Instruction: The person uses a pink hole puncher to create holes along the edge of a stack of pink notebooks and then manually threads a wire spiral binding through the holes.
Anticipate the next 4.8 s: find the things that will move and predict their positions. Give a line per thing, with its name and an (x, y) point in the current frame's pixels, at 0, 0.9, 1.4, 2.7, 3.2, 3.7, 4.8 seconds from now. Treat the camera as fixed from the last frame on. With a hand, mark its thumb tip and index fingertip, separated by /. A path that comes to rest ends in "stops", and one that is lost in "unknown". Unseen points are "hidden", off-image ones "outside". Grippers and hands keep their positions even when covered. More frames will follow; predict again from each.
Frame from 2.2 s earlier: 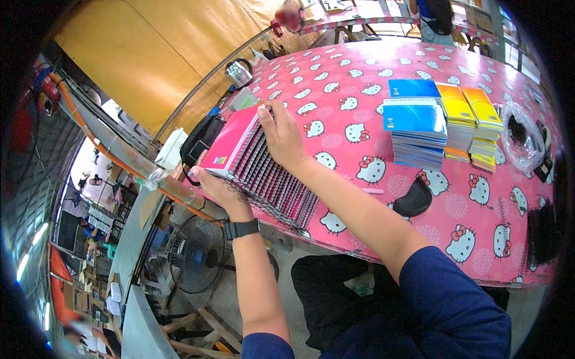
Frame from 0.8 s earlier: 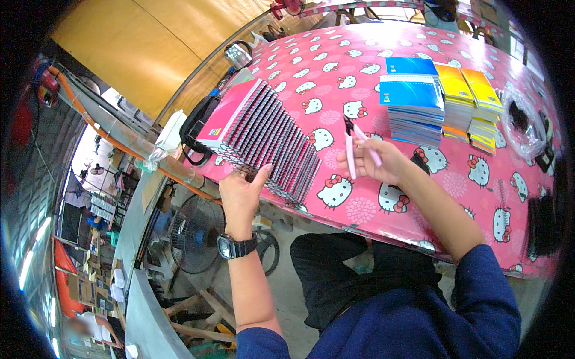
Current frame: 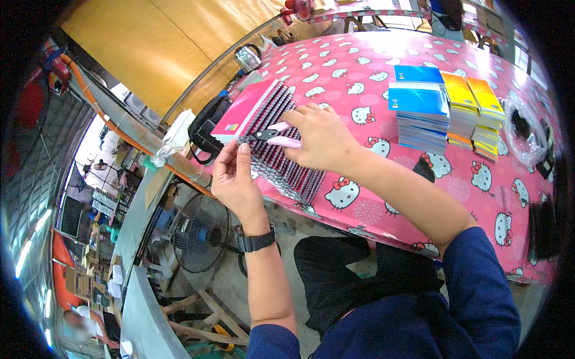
pink-handled cutting pliers: (277, 135) (278, 141) (283, 143) (294, 153) (297, 154) (303, 153) (377, 181)
left hand: (244, 145)/(235, 140) (241, 146)/(234, 141) (236, 146)/(234, 146) (234, 146)/(237, 157) (233, 148)/(236, 156) (233, 148)/(235, 154) (233, 147)/(228, 150)
right hand: (290, 144)/(291, 124) (293, 153)/(298, 139) (295, 153)/(299, 136) (290, 170)/(296, 155) (296, 170)/(297, 149) (298, 170)/(302, 149) (333, 171)/(337, 150)

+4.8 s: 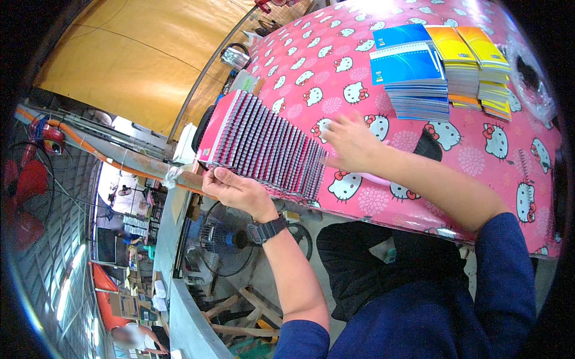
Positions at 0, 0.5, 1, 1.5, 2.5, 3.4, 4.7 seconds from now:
pink-handled cutting pliers: (367, 176) (367, 176) (367, 176) (367, 176) (362, 158) (285, 165) (289, 171)
left hand: (216, 168)/(216, 169) (215, 167)/(224, 172) (308, 180)/(311, 181) (381, 196)/(377, 183) (278, 191)/(256, 187) (267, 181)/(261, 176) (259, 187)/(261, 179)
right hand: (329, 162)/(329, 139) (221, 152)/(213, 140) (319, 157)/(300, 167) unknown

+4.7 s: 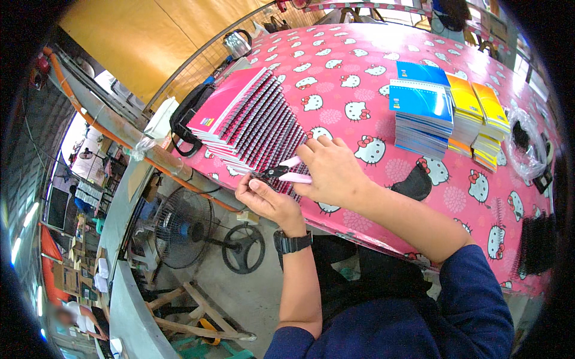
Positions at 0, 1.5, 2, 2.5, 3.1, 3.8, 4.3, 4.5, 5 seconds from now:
pink-handled cutting pliers: (287, 171) (293, 178) (292, 183) (295, 185) (295, 189) (331, 181) (338, 180) stops
bunch of black wire clippings: hidden hidden hidden hidden hidden (251, 190) (251, 198) (352, 191) (556, 173)
left hand: (248, 181)/(249, 173) (244, 178)/(252, 183) (244, 178)/(250, 182) (244, 179)/(249, 183) (247, 179)/(248, 182) (245, 173)/(255, 185) (227, 185)/(246, 192) (317, 195)/(313, 198) (365, 211)/(360, 199)
right hand: (298, 183)/(307, 160) (304, 191)/(308, 172) (302, 198)/(309, 180) (304, 197)/(310, 181) (302, 202)/(309, 185) (335, 189)/(338, 172) (330, 189)/(341, 168) (335, 186)/(322, 186) unknown

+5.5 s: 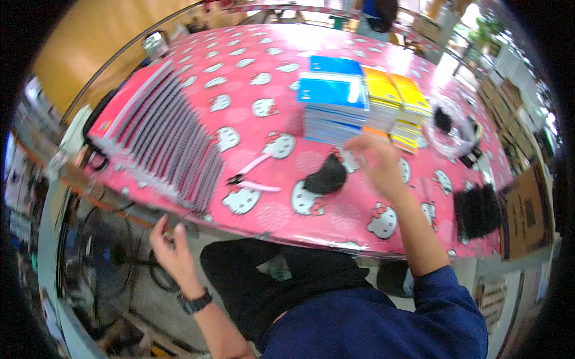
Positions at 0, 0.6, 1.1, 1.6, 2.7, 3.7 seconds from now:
pink-handled cutting pliers: (250, 178) (252, 171) (211, 189) (210, 187) (209, 191) (211, 195)
left hand: (178, 226)/(165, 218) (193, 194)/(181, 200) (188, 200)/(178, 203) stops
right hand: (362, 154)/(358, 144) (262, 182)/(266, 169) (225, 198)/(220, 175) (223, 198)/(222, 173) (224, 203)/(228, 184) (224, 205)/(227, 184)

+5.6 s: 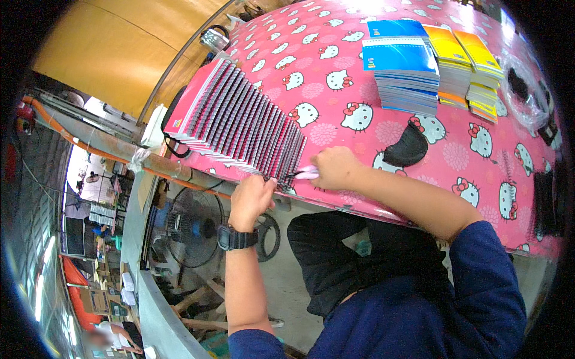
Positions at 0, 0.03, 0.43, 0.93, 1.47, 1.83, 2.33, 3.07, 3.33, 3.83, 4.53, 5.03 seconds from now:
pink-handled cutting pliers: (305, 173) (310, 175) (332, 155) (332, 156) (332, 156) (335, 153) (307, 173) (302, 175) (303, 172) (301, 175) stops
left hand: (273, 180)/(266, 194) (273, 181)/(267, 194) (283, 180)/(288, 190) (338, 199)/(333, 181) (279, 199)/(264, 189) (285, 184)/(273, 182) (283, 185)/(274, 187) (283, 185)/(276, 185) (283, 185)/(276, 185) (282, 186)/(275, 188) (282, 187)/(274, 192) (285, 190)/(276, 189)
right hand: (315, 182)/(321, 166) (317, 182)/(324, 166) (320, 166)/(325, 136) (534, 99)/(525, 88) (431, 104)/(428, 89) (354, 170)/(342, 132) (317, 183)/(319, 165) (310, 185)/(310, 165) (315, 185)/(312, 163) (316, 189)/(315, 171) (313, 190)/(315, 173) (312, 184)/(310, 167)

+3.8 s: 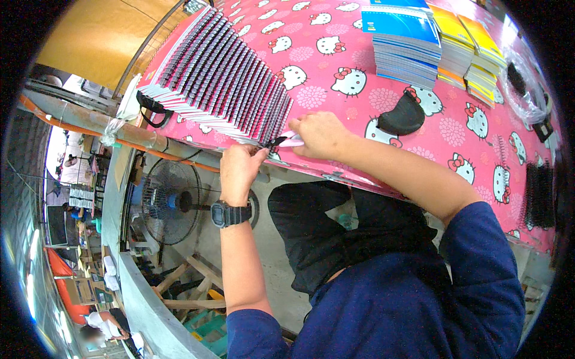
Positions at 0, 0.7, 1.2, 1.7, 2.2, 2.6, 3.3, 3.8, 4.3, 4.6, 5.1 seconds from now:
pink-handled cutting pliers: (287, 139) (288, 142) (289, 143) (288, 143) (285, 147) (284, 146) (292, 141) (301, 138) (293, 138) (292, 139) (288, 145)
left hand: (265, 151)/(257, 154) (266, 152)/(257, 158) (269, 155)/(259, 155) (266, 156)/(257, 158) (267, 154)/(258, 163) (265, 155)/(258, 166) (270, 151)/(261, 159) (275, 141)/(273, 142) (273, 151)/(260, 155) (273, 152)/(261, 150) (274, 155)/(263, 156)
right hand: (303, 155)/(302, 136) (299, 155)/(301, 138) (298, 150)/(297, 131) (300, 146)/(297, 127) (302, 153)/(301, 141) (300, 147)/(298, 132) (299, 135)/(300, 127) (306, 142)/(307, 122) (305, 144)/(302, 124) (306, 144)/(305, 123) (301, 144)/(303, 137)

